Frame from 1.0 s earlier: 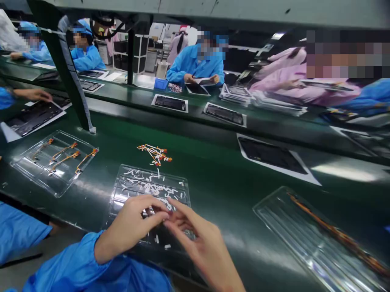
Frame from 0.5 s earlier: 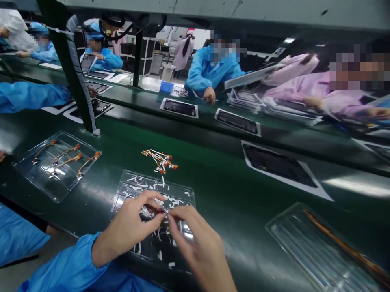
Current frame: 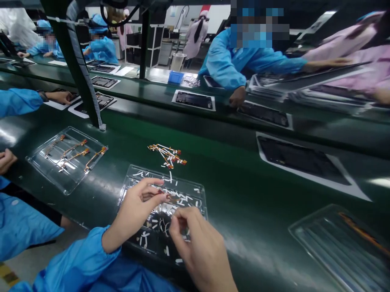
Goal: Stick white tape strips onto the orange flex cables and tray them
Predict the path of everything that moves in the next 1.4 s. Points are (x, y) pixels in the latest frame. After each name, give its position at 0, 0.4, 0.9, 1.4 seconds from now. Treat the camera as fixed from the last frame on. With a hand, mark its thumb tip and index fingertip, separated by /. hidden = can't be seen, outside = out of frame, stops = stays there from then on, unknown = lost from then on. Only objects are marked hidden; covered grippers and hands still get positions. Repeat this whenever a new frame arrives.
orange flex cable: (169, 199) (176, 210) (174, 206) (173, 212)
left hand: (167, 197)/(163, 184) (176, 211)/(171, 191) (172, 207)/(163, 177) (169, 216)/(171, 185)
right hand: (177, 215)/(172, 219) (181, 218)/(177, 210) (179, 214)/(177, 207) (181, 212)/(177, 217)

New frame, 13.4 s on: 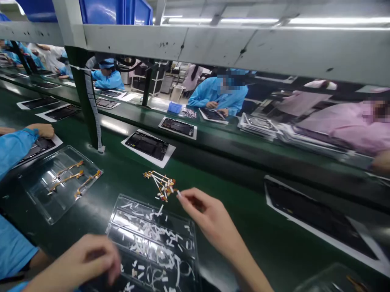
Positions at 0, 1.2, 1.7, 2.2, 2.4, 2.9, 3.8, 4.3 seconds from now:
orange flex cable: (175, 191) (166, 249) (169, 240) (166, 246) (166, 253) (166, 240) (166, 246) (166, 247)
left hand: (118, 244)/(117, 252) (157, 246)/(163, 252) (165, 240)/(171, 241) (160, 242)/(166, 245) (155, 240)/(161, 243) (157, 234)/(163, 229) (156, 238)/(162, 236) (160, 237)/(164, 236)
right hand: (179, 195)/(177, 202) (170, 255)/(164, 256) (172, 248)/(168, 250) (168, 251)/(164, 256) (167, 250)/(165, 260) (168, 245)/(165, 248) (171, 249)/(167, 254) (168, 249)/(162, 252)

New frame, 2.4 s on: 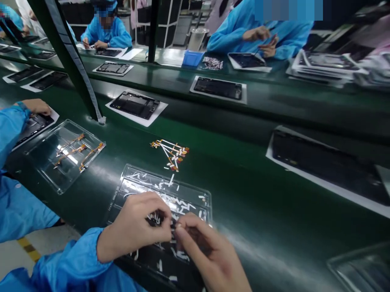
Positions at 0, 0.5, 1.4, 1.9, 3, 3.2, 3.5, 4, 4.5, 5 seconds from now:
orange flex cable: (174, 226) (174, 214) (174, 219) (174, 220) (193, 238) (190, 239) (183, 222) (181, 225) (179, 221) (180, 221)
left hand: (162, 212)/(168, 216) (163, 208)/(171, 204) (162, 210)/(170, 209) (167, 211)/(171, 210) (175, 218)/(175, 208) (188, 246)/(188, 232) (178, 224)/(179, 229) (176, 225)/(177, 228) (175, 221)/(175, 225) (175, 219)/(176, 223)
right hand: (175, 224)/(173, 232) (176, 219)/(173, 221) (180, 223)/(175, 226) (176, 222)/(169, 224) (191, 241)/(191, 196) (186, 241)/(182, 199) (191, 235)/(182, 205) (190, 225)/(187, 233) (191, 222)/(187, 229) (190, 220)/(186, 223)

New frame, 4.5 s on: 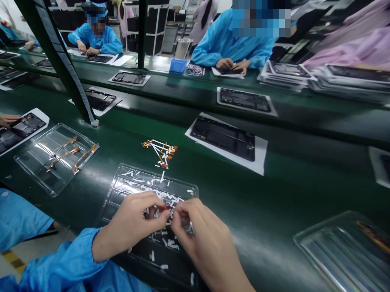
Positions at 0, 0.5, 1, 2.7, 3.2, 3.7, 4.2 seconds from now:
orange flex cable: (170, 210) (170, 210) (169, 203) (135, 194) (74, 169) (66, 153) (60, 155)
left hand: (166, 211)/(166, 214) (166, 208)/(167, 213) (169, 203)/(167, 209) (129, 196)/(133, 202) (76, 184)/(83, 186) (46, 159)/(55, 155) (49, 169)/(60, 165)

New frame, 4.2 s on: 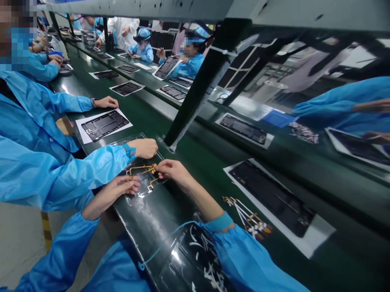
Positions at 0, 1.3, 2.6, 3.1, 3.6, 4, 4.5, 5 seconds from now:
orange flex cable: hidden (256, 232) (267, 290) outside outside outside outside (260, 288)
left hand: (136, 181)/(139, 178) (170, 236)/(159, 255) (263, 288)/(262, 287) (259, 282)/outside outside outside outside (239, 266)/(245, 271)
right hand: (152, 167)/(157, 168) (268, 244)/(264, 245) outside outside outside outside outside outside

